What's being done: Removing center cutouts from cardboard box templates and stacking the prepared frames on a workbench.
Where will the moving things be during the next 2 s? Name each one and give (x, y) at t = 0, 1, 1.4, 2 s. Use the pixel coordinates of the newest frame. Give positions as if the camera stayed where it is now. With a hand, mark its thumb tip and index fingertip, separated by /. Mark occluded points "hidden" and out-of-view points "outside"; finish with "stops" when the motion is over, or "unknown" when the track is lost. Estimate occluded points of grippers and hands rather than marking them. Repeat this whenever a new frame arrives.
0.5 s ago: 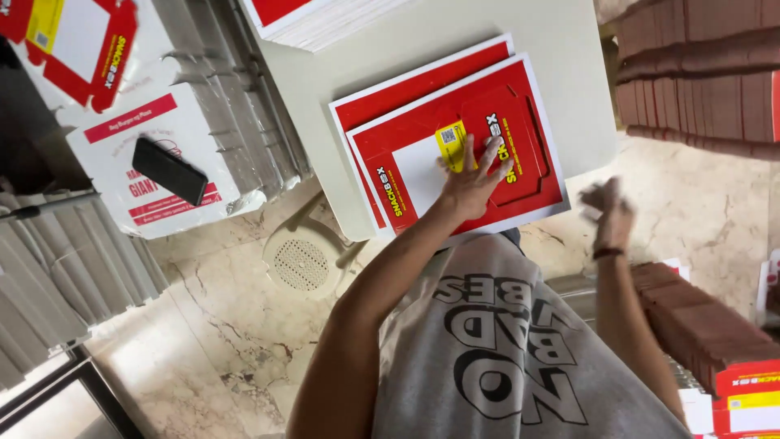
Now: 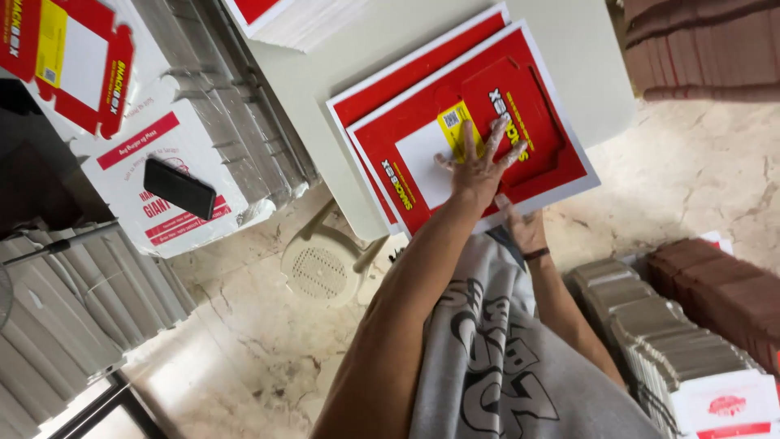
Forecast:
left hand: (482, 186)/(521, 147) (469, 193)/(490, 149) (450, 221)/(460, 167) (432, 195)/(453, 157)
right hand: (495, 192)/(504, 185) (497, 207)/(499, 212) (467, 222)/(478, 217) (470, 219)/(468, 220)

